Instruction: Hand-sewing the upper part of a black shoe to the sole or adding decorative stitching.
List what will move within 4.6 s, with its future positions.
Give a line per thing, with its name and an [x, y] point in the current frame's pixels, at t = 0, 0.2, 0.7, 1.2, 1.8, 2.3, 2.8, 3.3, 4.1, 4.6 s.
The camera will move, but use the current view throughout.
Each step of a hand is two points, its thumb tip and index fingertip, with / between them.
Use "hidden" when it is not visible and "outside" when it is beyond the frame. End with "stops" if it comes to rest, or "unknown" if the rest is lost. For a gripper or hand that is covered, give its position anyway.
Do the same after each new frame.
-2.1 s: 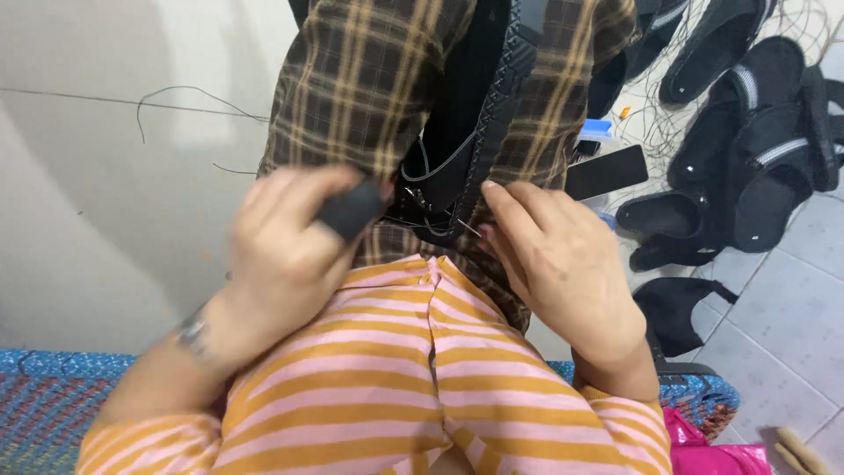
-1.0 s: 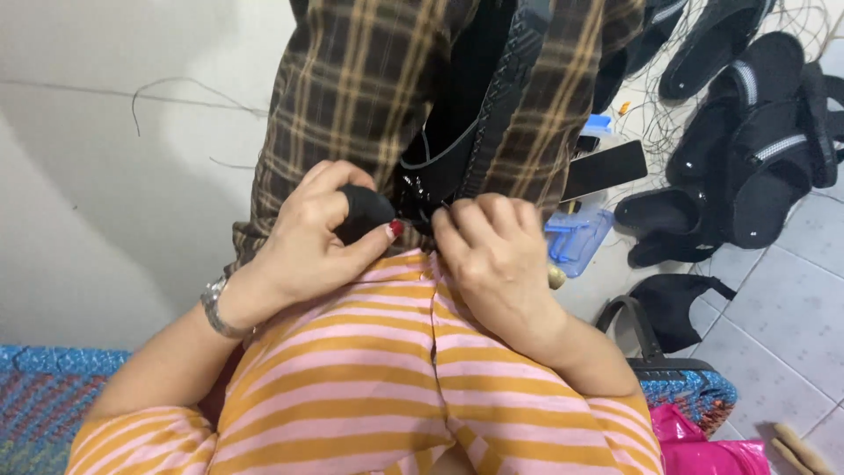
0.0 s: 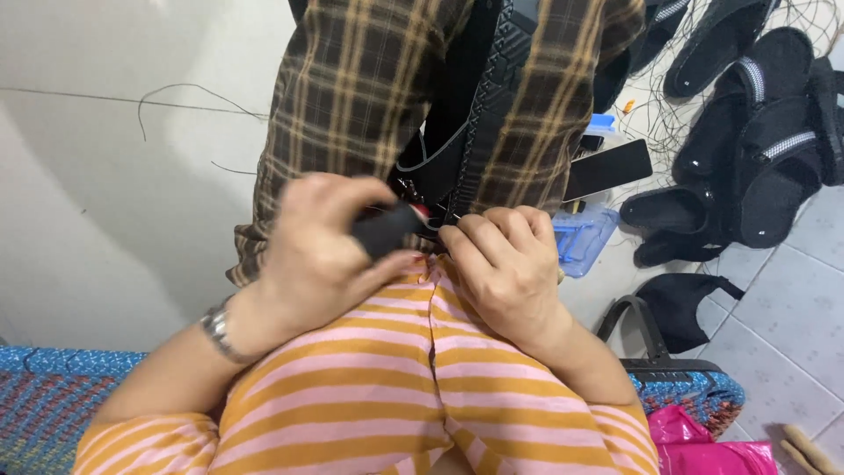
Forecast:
black sandal with patterned sole: [472, 112] [473, 111] [479, 110] [491, 104] [487, 99] [480, 101] [468, 102] [468, 115] [477, 119] [467, 117]
wooden-handled sewing awl: [517, 251] [470, 226] [471, 226] hidden hidden [528, 272] [504, 262] [511, 286] [566, 250] [554, 265]
black sewing thread: [244, 112] [244, 110] [244, 108] [251, 89] [242, 103] [237, 105] [216, 113] [173, 162] [191, 152] [195, 155]
left hand: [421, 257]/[392, 214] [414, 259]/[408, 248] [416, 222]/[419, 213] [432, 234]/[435, 216] [453, 236]/[438, 221] [429, 252]/[422, 158] [452, 230]/[412, 133] [449, 230]/[422, 138] [461, 235]/[430, 137] [405, 219]/[401, 216]
right hand: [442, 244]/[446, 231] [463, 243]/[475, 217] [474, 231]/[472, 223] [558, 290]/[529, 251] [473, 238]/[473, 210] [502, 275]/[499, 256] [477, 250]/[474, 244] [474, 279]/[483, 278] [536, 247]/[542, 253] [536, 270]/[518, 264]

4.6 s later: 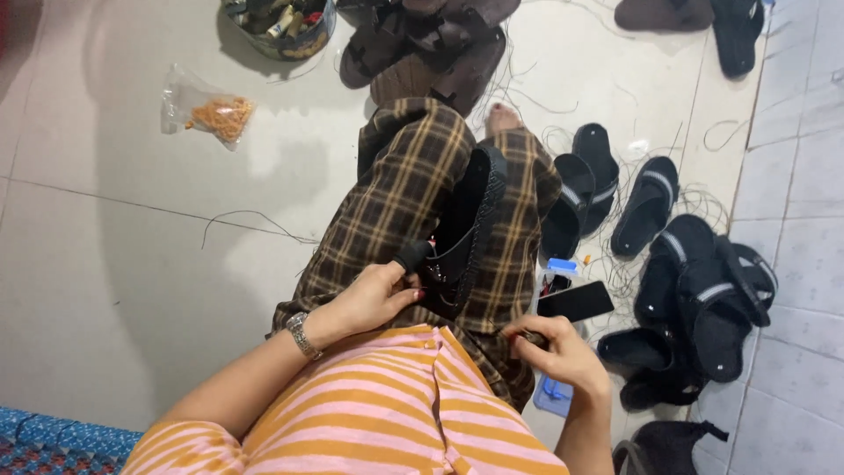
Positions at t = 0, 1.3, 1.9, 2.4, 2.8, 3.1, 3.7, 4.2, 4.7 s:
black sandal with patterned sole: [466, 231] [474, 215] [477, 210] [469, 213] [469, 213] [469, 213] [485, 206] [485, 208] [472, 184]
wooden-handled sewing awl: [531, 339] [551, 290] [493, 298] [461, 339] [499, 291] [499, 290] [501, 290] [494, 290] [473, 271]
black sewing thread: [287, 234] [402, 287] [411, 264] [416, 300] [357, 242] [324, 209] stops
left hand: [420, 292]/[417, 291] [397, 284]/[397, 278] [437, 224]/[452, 233] [380, 289]/[389, 299] unknown
right hand: [518, 342]/[504, 340] [553, 294]/[552, 280] [463, 290]/[467, 298] [446, 339]/[432, 330] [494, 311]/[472, 279] [497, 311]/[471, 277] [501, 314]/[481, 277] [479, 296]/[467, 272] [452, 238]/[467, 195]

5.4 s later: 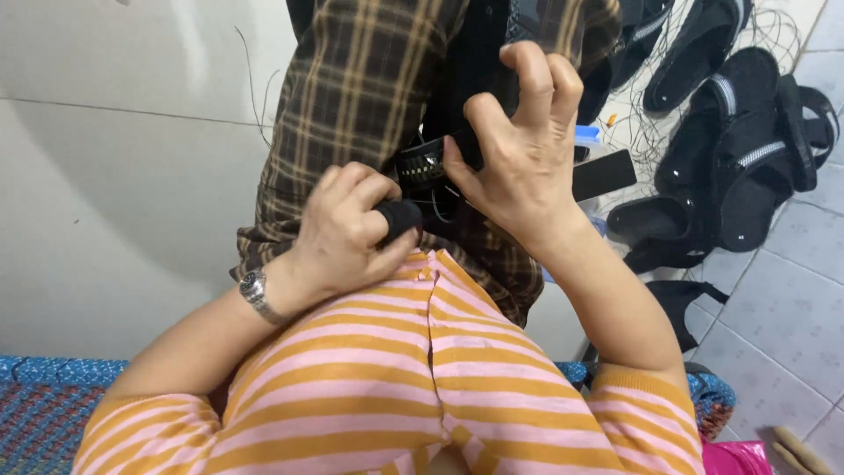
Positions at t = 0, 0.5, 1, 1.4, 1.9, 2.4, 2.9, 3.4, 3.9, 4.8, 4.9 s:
black sandal with patterned sole: [468, 99] [475, 109] [475, 108] [475, 108] [478, 103] [477, 98] [480, 100] [474, 103] [469, 105] [478, 100] [487, 93]
wooden-handled sewing awl: [478, 210] [478, 209] [476, 207] [473, 206] [472, 207] [528, 243] [521, 242] [519, 243] [513, 239] [502, 231] [500, 225]
black sewing thread: [261, 125] [271, 116] [268, 117] [267, 120] [264, 118] [260, 116] [270, 110] [263, 120] [379, 192] [425, 198] [427, 192]
left hand: [417, 224]/[400, 222] [438, 206]/[444, 191] [425, 197]/[415, 202] [437, 204]/[416, 216] [436, 215]/[421, 220] [446, 218]/[435, 212] [460, 209]/[429, 209] [423, 218]/[418, 198] [307, 142]/[278, 94] [441, 140]/[465, 160] [440, 111]/[465, 118]
right hand: [452, 131]/[486, 127] [485, 227]/[481, 213] [485, 222]/[477, 209] [491, 230]/[477, 212] [486, 232]/[473, 211] [487, 242]/[494, 221] [485, 249]/[489, 237] [509, 247]/[491, 238] [718, 200]/[735, 198] [468, 210]/[471, 229] [463, 203]/[468, 225]

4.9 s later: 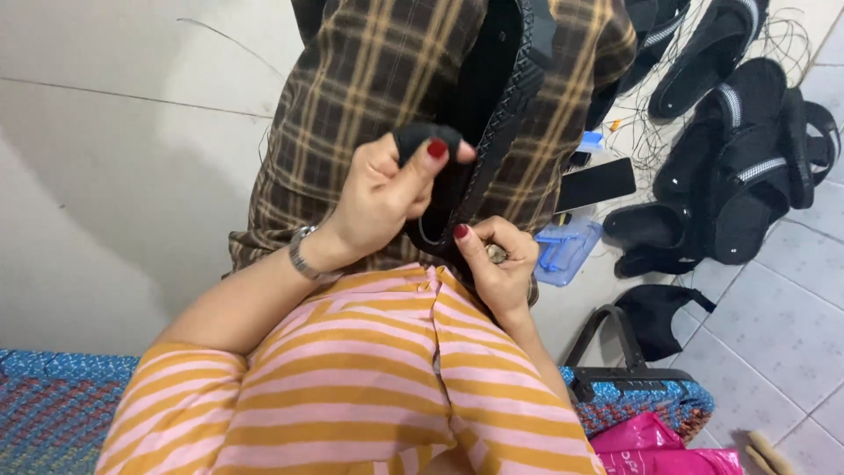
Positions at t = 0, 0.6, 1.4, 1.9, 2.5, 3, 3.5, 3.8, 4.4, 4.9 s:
black sandal with patterned sole: [488, 116] [475, 128] [477, 128] [470, 133] [470, 133] [488, 121] [496, 120] [492, 120] [469, 135] [451, 146]
wooden-handled sewing awl: [494, 252] [496, 261] [497, 273] [438, 375] [513, 244] [516, 237] [515, 241] [505, 235] [513, 262] [513, 262]
black sewing thread: [422, 218] [374, 234] [392, 238] [401, 283] [329, 214] [226, 128] stops
left hand: [438, 143]/[464, 150] [240, 222]/[219, 243] [370, 248]/[325, 271] [362, 262]/[381, 274] [272, 143]/[225, 173] [437, 191]/[405, 181] [450, 184]/[425, 174] [447, 179]/[423, 170] [421, 188]/[407, 182] [414, 171]/[411, 140]
right hand: [458, 227]/[462, 249] [567, 306]/[552, 287] [459, 239]/[460, 254] [411, 359]/[410, 347] [500, 256]/[474, 221] [508, 256]/[476, 216] [502, 262]/[481, 215] [497, 254]/[472, 215] [483, 111]/[527, 12] [456, 109]/[503, 10]

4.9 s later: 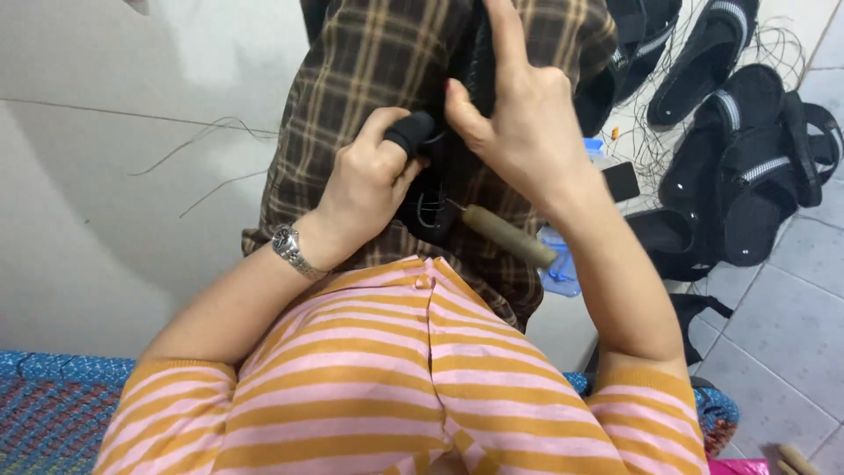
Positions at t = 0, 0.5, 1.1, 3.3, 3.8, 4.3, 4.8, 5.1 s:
black sandal with patterned sole: [451, 132] [468, 111] stops
wooden-handled sewing awl: [504, 234] [464, 205] [487, 216] [514, 231] [499, 229] [504, 223] [510, 217] [507, 216]
black sewing thread: [237, 121] [241, 111] [245, 97] [411, 226] [415, 238] [332, 207] [269, 184] [269, 79]
left hand: [417, 157]/[413, 126] [430, 216]/[398, 216] [421, 224]/[429, 213] [396, 268]/[407, 250] [396, 246]/[376, 249] [311, 241]/[349, 197] [66, 57]/[95, 57] [379, 146]/[364, 69]
right hand: [453, 90]/outside [485, 221]/[470, 200] [495, 240]/[467, 211] [485, 225]/[492, 200] [457, 208]/[463, 217] [451, 306]/[425, 296] [505, 237]/[470, 196] [510, 242]/[464, 195]

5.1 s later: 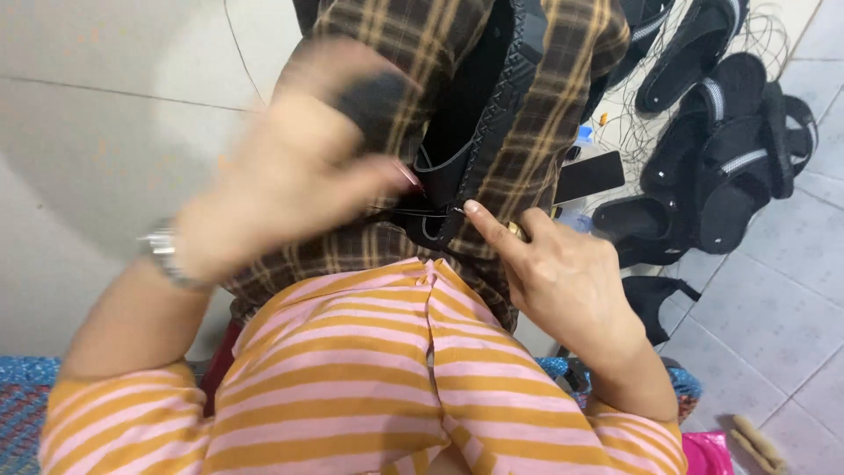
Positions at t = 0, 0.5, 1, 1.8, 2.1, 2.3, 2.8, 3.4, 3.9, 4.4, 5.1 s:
black sandal with patterned sole: [477, 119] [496, 116] [495, 111] [484, 120] [481, 123] [486, 123] [491, 118] [488, 125] stops
wooden-handled sewing awl: [516, 230] [521, 224] [509, 224] [499, 212] [491, 207] [496, 211] [540, 251] [544, 242] [545, 236] [547, 230] [509, 236]
black sewing thread: [402, 211] [402, 211] [402, 211] [267, 66] [265, 71] [266, 60] [270, 60] [431, 219] [240, 136] [468, 218] [429, 231]
left hand: [385, 157]/[369, 72] [465, 155]/[442, 155] [462, 155]/[427, 155] [430, 232]/[407, 229] [427, 229]/[438, 208] [440, 236]/[450, 217] [454, 223]/[450, 211] [422, 237]/[412, 212] [130, 64]/[59, 42] [391, 283]/[406, 254] [409, 236]/[378, 242]
right hand: [516, 254]/[472, 206] [515, 253]/[484, 202] [499, 235]/[468, 209] [506, 223]/[454, 187] [498, 205]/[459, 189] [502, 212]/[461, 194] [493, 254]/[490, 240] [510, 243]/[500, 243] unknown

